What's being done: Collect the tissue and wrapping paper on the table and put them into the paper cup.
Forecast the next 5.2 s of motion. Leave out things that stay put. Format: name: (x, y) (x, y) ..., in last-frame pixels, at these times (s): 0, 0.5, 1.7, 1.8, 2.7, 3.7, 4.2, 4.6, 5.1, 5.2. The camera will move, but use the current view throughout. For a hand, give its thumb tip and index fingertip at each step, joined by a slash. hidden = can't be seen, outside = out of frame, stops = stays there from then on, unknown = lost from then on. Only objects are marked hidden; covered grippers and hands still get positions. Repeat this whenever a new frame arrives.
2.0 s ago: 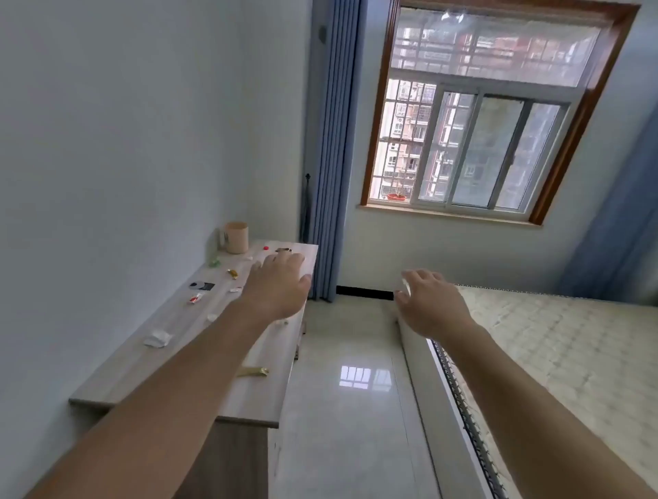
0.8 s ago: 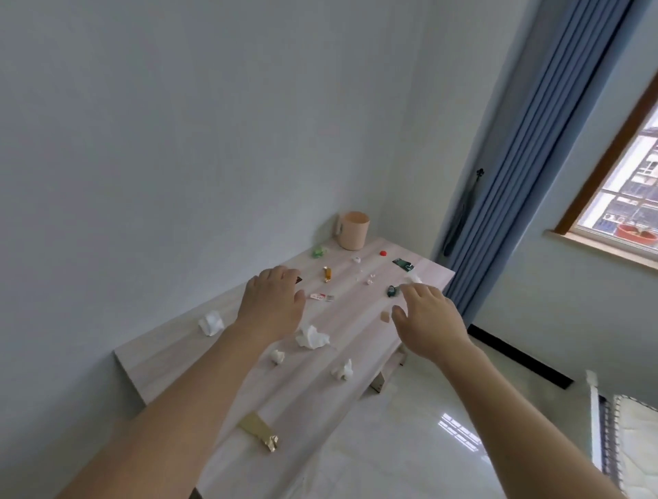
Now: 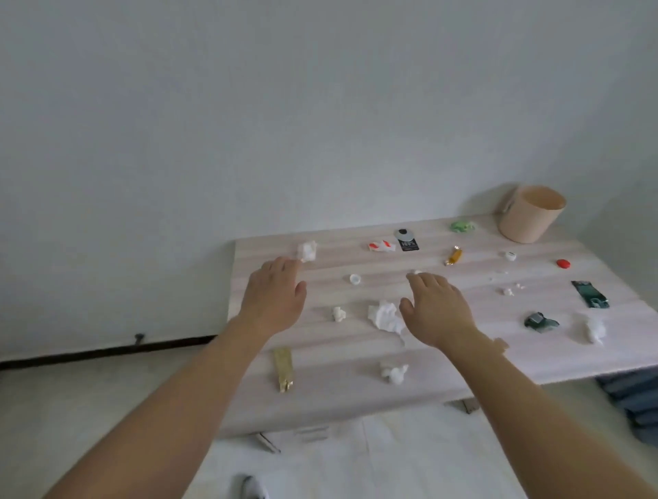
flat gold wrapper: (284, 369) (284, 369) (288, 335) (291, 329) hidden hidden hidden hidden hidden hidden
large crumpled white tissue: (387, 317) (387, 317) (387, 317) (387, 317) (374, 315) (361, 292) hidden hidden hidden hidden
left hand: (301, 280)/(297, 265) (283, 353)/(281, 339) (277, 341)/(289, 335) (282, 333)/(291, 330) (342, 319)/(341, 307) (299, 295)/(301, 290) (286, 299)/(276, 284) (284, 299)/(278, 295) (287, 293)/(286, 293) (288, 291)/(289, 290)
right hand: (406, 297)/(411, 278) (385, 357)/(389, 345) (369, 344)/(378, 358) (371, 340)/(377, 348) (374, 320)/(377, 300) (362, 291)/(354, 290) (345, 285)/(351, 270) (345, 280)/(349, 273) stops

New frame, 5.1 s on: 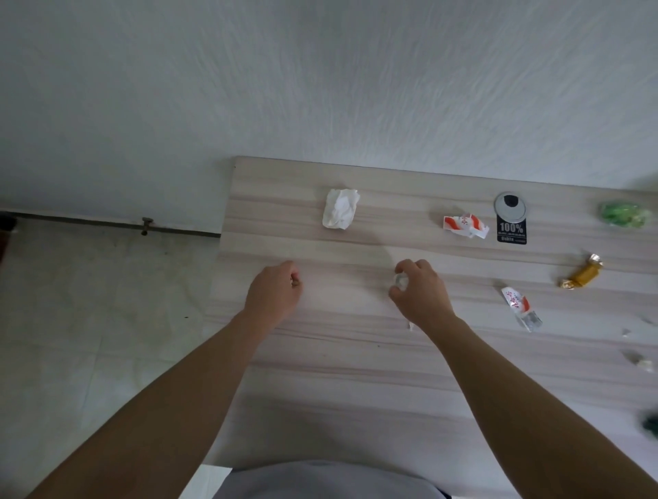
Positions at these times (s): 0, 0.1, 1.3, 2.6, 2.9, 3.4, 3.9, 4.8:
small white tissue ball: hidden hidden (392, 466) outside outside outside outside hidden
white bottle cap: (402, 281) (403, 282) outside outside outside outside outside outside
left hand: (295, 283)/(296, 282) (298, 285)/(298, 283) (399, 440)/(397, 441) outside outside outside outside outside
right hand: (394, 285)/(397, 270) (395, 286)/(398, 270) outside outside outside outside outside outside

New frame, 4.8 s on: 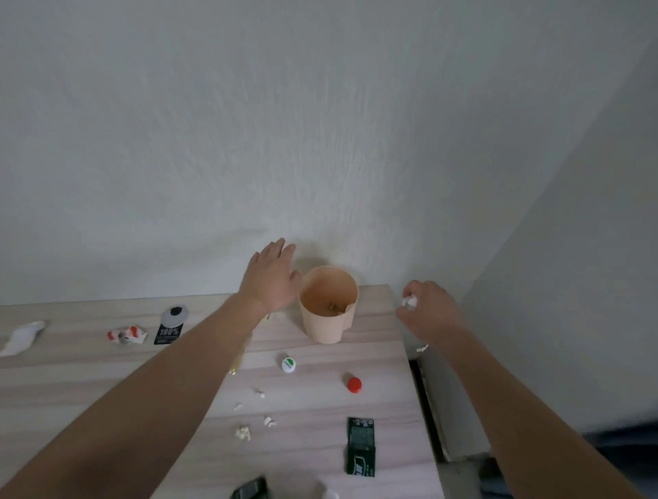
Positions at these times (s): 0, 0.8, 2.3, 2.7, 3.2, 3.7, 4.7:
flat gold wrapper: (239, 359) (239, 359) (258, 311) (306, 292) hidden hidden hidden
white bottle cap: (410, 301) (329, 272) (347, 284) (392, 298) (434, 305) (382, 276) hidden
left hand: (296, 268)/(291, 242) (213, 295)/(208, 270) (246, 308)/(254, 302) (303, 284)/(306, 280) (330, 287)/(333, 266) (298, 273)/(290, 249) (222, 291)/(216, 269)
right hand: (401, 308)/(404, 300) (320, 278)/(323, 270) (336, 286)/(342, 278) (382, 301)/(385, 292) (423, 309)/(427, 301) (372, 278)/(376, 270) (319, 283)/(325, 256)

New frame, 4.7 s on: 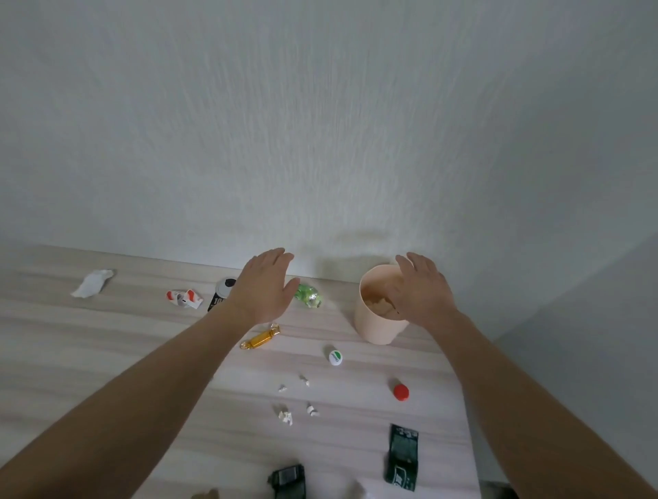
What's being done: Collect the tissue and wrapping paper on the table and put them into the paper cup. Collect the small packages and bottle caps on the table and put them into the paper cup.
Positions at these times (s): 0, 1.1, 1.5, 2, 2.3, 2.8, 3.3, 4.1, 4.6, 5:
brown paper scrap: (207, 495) (207, 495) (207, 495) (207, 495) (207, 495) (207, 495) outside (227, 479) (266, 414) hidden
left hand: (295, 276)/(290, 253) (279, 479)/(280, 440) outside/(294, 472) (282, 489)/(296, 477) (267, 480)/(272, 473) outside/(210, 474) outside/(205, 498) (236, 476)/(222, 483) (277, 413)/(265, 423) (326, 374)/(326, 351)
right hand: (392, 284)/(399, 257) outside/(380, 467) outside/(351, 498) outside outside (376, 479)/(390, 451) (398, 468)/(409, 439) (420, 457)/(414, 461) (409, 404)/(411, 403) (388, 400)/(407, 375)

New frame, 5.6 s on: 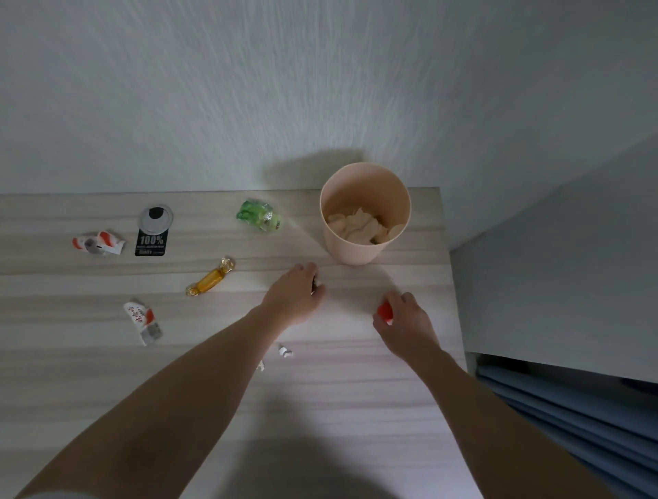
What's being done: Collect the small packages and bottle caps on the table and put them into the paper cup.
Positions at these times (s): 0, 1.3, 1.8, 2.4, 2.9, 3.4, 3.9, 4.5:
red bottle cap: (386, 311) (416, 399) (362, 367) (246, 310) (214, 285) (217, 289) (253, 303) (420, 308)
white bottle cap with green logo: (315, 284) (295, 352) (220, 365) hidden hidden hidden hidden hidden
white and red sachet with gray end: (143, 322) (143, 322) (143, 322) (143, 322) (146, 317) (145, 324) (161, 319) (269, 286)
shiny orange-gold candy wrapper: (210, 279) (210, 279) (210, 279) (210, 279) (203, 284) (207, 287) (244, 296) (405, 298)
left hand: (320, 283)/(314, 281) (307, 354)/(292, 357) (234, 362)/(216, 375) (134, 331)/(129, 325) (147, 314)/(131, 312) (140, 321)/(136, 328) (159, 323)/(158, 323) (259, 304)/(268, 300)
right hand: (377, 314)/(384, 307) (409, 405)/(418, 390) (362, 370)/(363, 375) (233, 312)/(230, 283) (202, 289)/(198, 272) (202, 293)/(217, 292) (239, 309)/(253, 311) (406, 317)/(420, 323)

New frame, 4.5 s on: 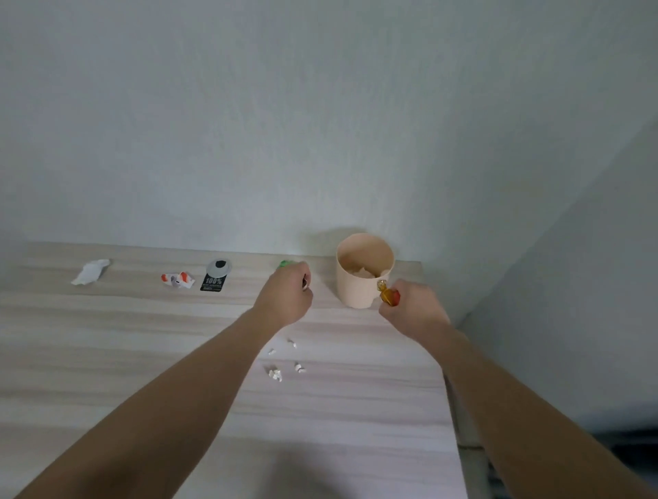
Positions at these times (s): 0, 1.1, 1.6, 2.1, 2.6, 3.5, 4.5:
crumpled dark green packet: hidden (364, 235) (364, 237) (368, 272) (368, 272) (368, 272) hidden
red bottle cap: (395, 296) (454, 264) (449, 265) (454, 268) (447, 266) (376, 235) hidden
shiny orange-gold candy wrapper: (387, 294) (444, 262) (440, 264) (445, 266) (438, 264) (369, 236) hidden
left hand: (299, 291)/(305, 288) (364, 235)/(375, 221) (370, 235)/(366, 235) (382, 242)/(379, 207) (352, 220)/(353, 224) (279, 224)/(272, 204) (263, 226)/(255, 207)
right hand: (387, 304)/(395, 306) (444, 269)/(451, 271) (439, 271)/(444, 271) (444, 273)/(450, 274) (437, 272)/(443, 272) (368, 238)/(375, 240) (355, 241)/(366, 212)

